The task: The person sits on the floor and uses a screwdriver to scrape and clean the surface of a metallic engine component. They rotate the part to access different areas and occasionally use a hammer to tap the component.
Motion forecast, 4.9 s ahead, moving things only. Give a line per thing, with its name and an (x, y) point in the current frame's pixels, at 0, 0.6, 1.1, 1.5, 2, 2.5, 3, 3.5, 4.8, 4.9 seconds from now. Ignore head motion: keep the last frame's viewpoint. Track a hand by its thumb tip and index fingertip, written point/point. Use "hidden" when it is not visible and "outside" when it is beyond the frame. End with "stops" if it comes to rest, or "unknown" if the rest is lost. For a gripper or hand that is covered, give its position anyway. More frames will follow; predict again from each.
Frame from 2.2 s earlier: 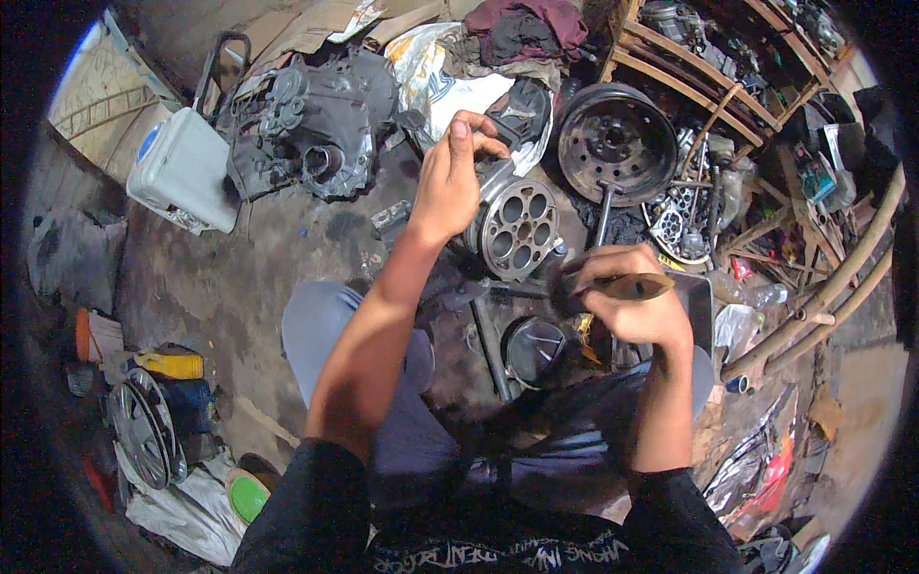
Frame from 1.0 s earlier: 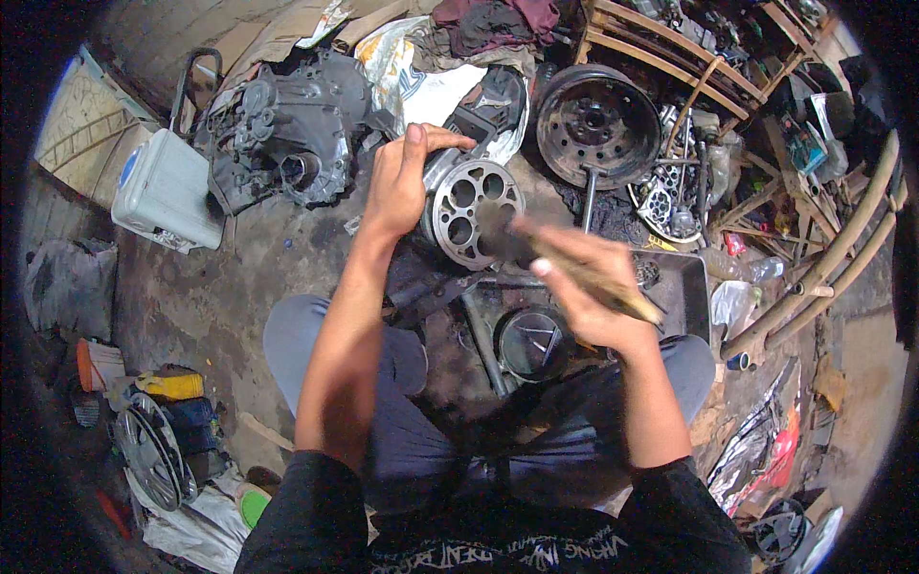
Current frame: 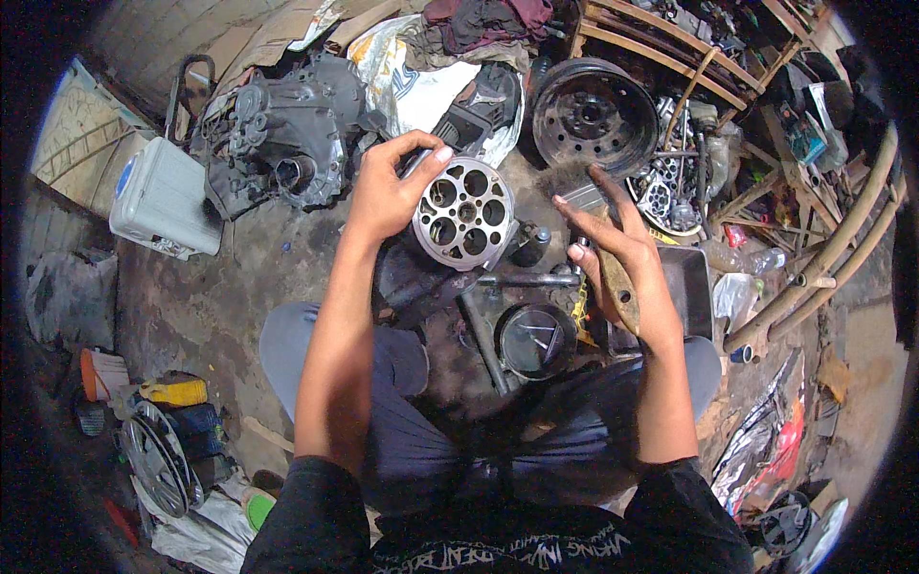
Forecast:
wooden-handled paintbrush: (599, 237) (559, 299) (572, 261) (564, 268) (599, 248) (599, 234) (574, 264) (582, 238) (518, 153) (518, 160)
left hand: (449, 153)/(441, 152) (443, 151)/(441, 156) (449, 152)/(447, 158) (462, 158)/(454, 156) (461, 155)/(456, 154) (453, 151)/(455, 161) (447, 149)/(450, 160) (443, 145)/(447, 156) (422, 149)/(445, 165) (409, 143)/(438, 160)
right hand: (577, 245)/(563, 203) (546, 319)/(521, 284) (562, 277)/(547, 256) (558, 288)/(543, 270) (584, 252)/(578, 231) (580, 248)/(577, 228) (558, 273)/(550, 253) (570, 244)/(566, 222) (560, 158)/(556, 159) (559, 160)/(555, 161)

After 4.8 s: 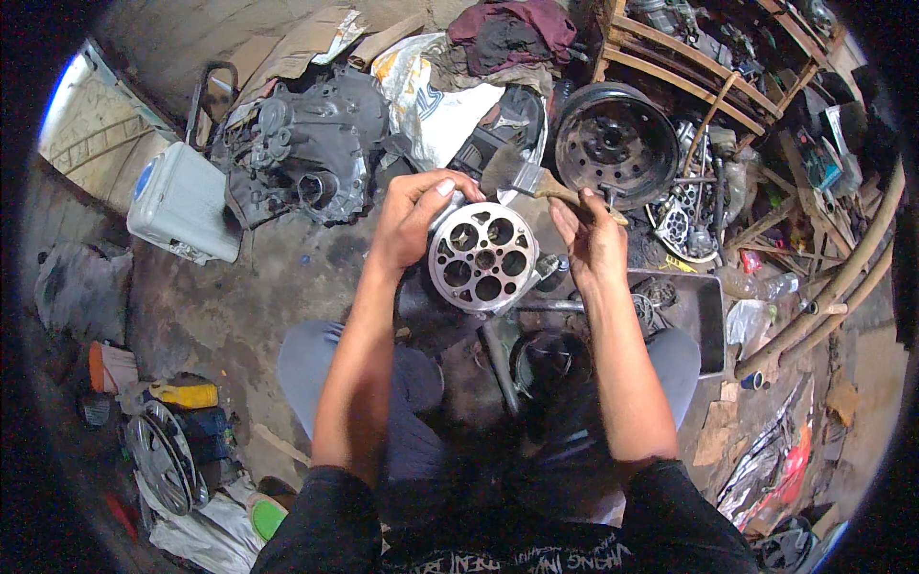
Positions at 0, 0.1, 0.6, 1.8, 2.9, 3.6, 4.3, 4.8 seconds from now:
round metal compressor housing with bores: (481, 255) (478, 251) (462, 240) (479, 251) (459, 248) (479, 252) (486, 260) (495, 260)
wooden-handled paintbrush: (543, 184) (543, 190) (537, 253) (569, 245) hidden hidden hidden hidden
small thin metal scraper tool: (556, 368) (556, 368) (556, 368) (556, 368) (556, 368) (555, 360) (599, 308) (546, 300)
left hand: (450, 182)/(472, 197) (438, 175)/(465, 192) (404, 167)/(439, 185) (440, 170)/(466, 189) (402, 168)/(433, 184) (426, 177)/(456, 193) (460, 187)/(474, 199) (470, 188)/(484, 199)
right hand: (584, 191)/(579, 190) (583, 192)/(579, 192) (547, 272)/(550, 268) (590, 277)/(590, 262) (573, 356)/(575, 349) (546, 374)/(550, 360) (590, 304)/(603, 297) (561, 281)/(569, 270)

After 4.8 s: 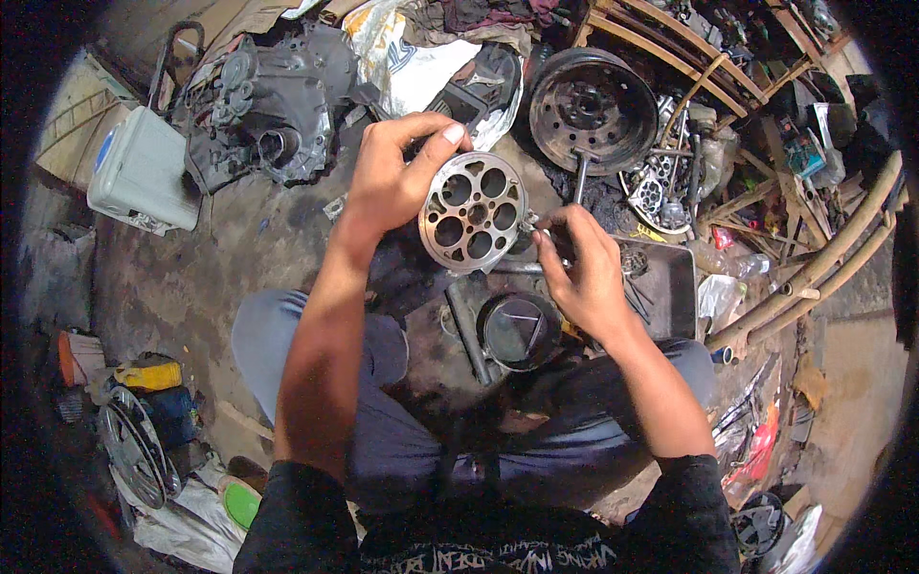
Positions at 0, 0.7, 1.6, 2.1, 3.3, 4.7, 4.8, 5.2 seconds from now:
small thin metal scraper tool: (551, 238) (519, 230) (576, 220) (568, 241) (554, 224) (566, 232) (569, 227) (574, 214)
left hand: (448, 131)/(461, 146) (461, 112)/(457, 130) (501, 142)/(491, 139) (510, 142)/(513, 141) (509, 135)/(495, 127) (497, 133)/(486, 132) stops
right hand: (539, 239)/(549, 227) (520, 247)/(527, 233) (544, 214)/(557, 200) (539, 236)/(557, 216) (537, 218)/(551, 211) (541, 228)/(546, 224) (545, 225)/(548, 224) (551, 220)/(553, 207)

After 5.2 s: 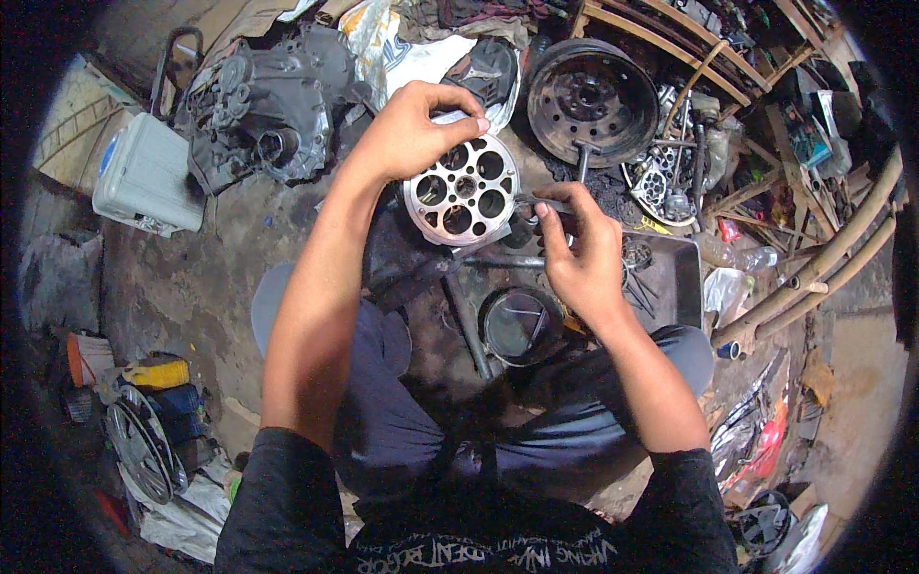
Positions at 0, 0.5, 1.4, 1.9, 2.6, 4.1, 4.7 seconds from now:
small thin metal scraper tool: (546, 202) (509, 236) (516, 230) (516, 227) (526, 219) (533, 222) (524, 228)
right hand: (540, 210)/(542, 198) (509, 244)/(517, 240) (512, 237)/(512, 226) (513, 237)/(511, 221) (520, 235)/(524, 221) (524, 222)/(537, 224) (521, 236)/(528, 230)

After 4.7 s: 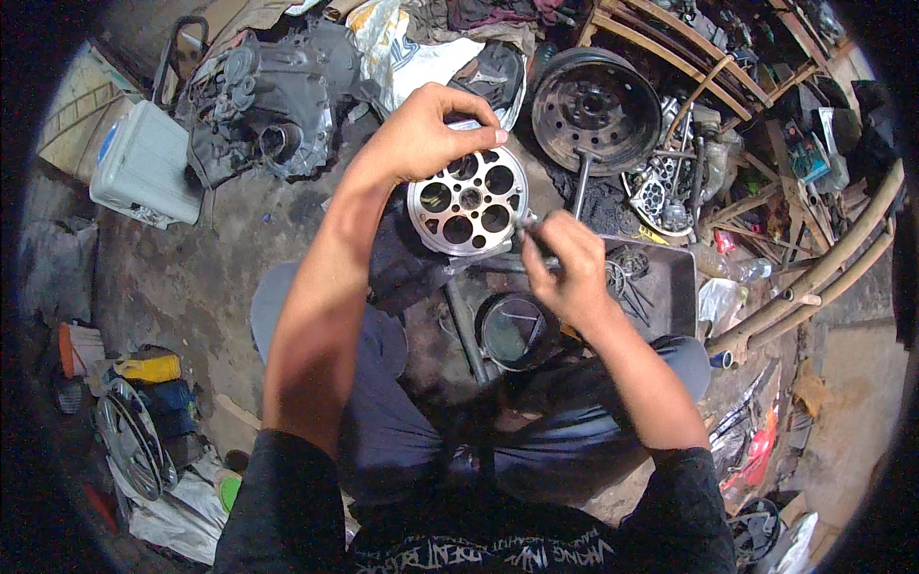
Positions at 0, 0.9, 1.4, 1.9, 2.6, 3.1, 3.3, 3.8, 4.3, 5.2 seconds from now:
small thin metal scraper tool: (530, 234) (529, 245) (537, 220) (526, 237) (523, 245) (539, 239) (523, 259) (519, 251) (524, 246) (540, 213)
left hand: (501, 141)/(494, 138) (499, 143)/(495, 138) (498, 139)/(493, 135) (495, 139)/(489, 134) (501, 138)/(491, 137) (510, 140)/(497, 135) (508, 138)/(492, 133) (503, 132)/(490, 128) (497, 130)/(486, 125) (475, 100)/(506, 126)
right hand: (526, 242)/(534, 237) (521, 251)/(530, 245) (532, 232)/(541, 227) (521, 246)/(529, 240) (515, 259)/(523, 247) (528, 241)/(540, 235) (515, 260)/(522, 246) (508, 259)/(513, 244) (513, 248)/(522, 237) (533, 217)/(536, 209)

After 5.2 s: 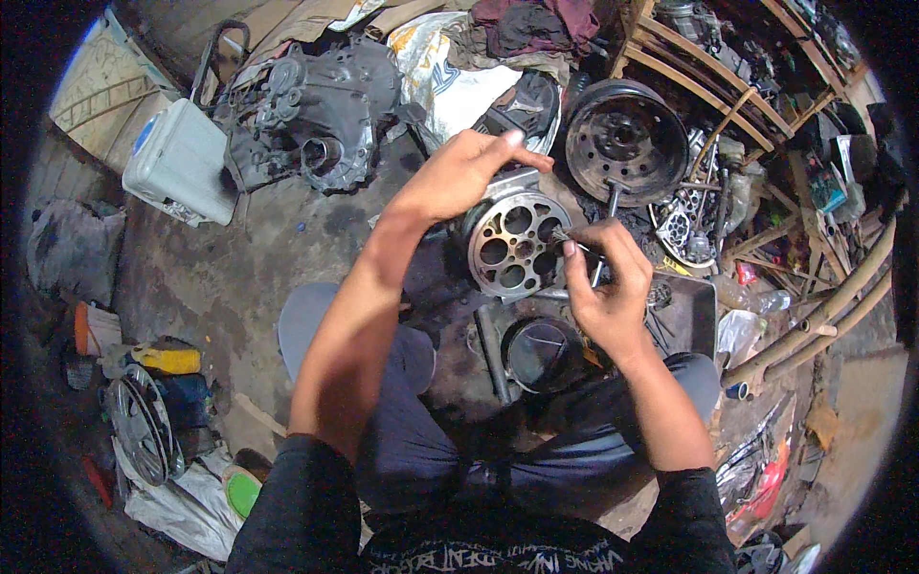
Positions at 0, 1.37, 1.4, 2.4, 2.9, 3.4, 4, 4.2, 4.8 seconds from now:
round metal compressor housing with bores: (510, 238) (521, 236) (520, 235) (534, 236) (522, 233) (512, 222) (529, 219) stops
small thin metal scraper tool: (577, 243) (548, 236) (548, 236) (601, 251) (537, 279) (566, 240) (581, 197) (576, 185) (578, 187)
left hand: (523, 134)/(548, 160) (539, 135)/(552, 171) (539, 136)/(552, 170) (558, 170)/(557, 169) (559, 169)/(557, 156) (549, 148)/(539, 157) (527, 124)/(521, 151) (534, 119)/(511, 160) (529, 128)/(526, 153)
right hand: (570, 246)/(574, 239) (542, 232)/(548, 224) (538, 235)/(545, 226) (608, 254)/(606, 235) (545, 296)/(528, 257) (562, 247)/(561, 219) (588, 210)/(591, 189) (580, 207)/(585, 181) (581, 198)/(583, 190)

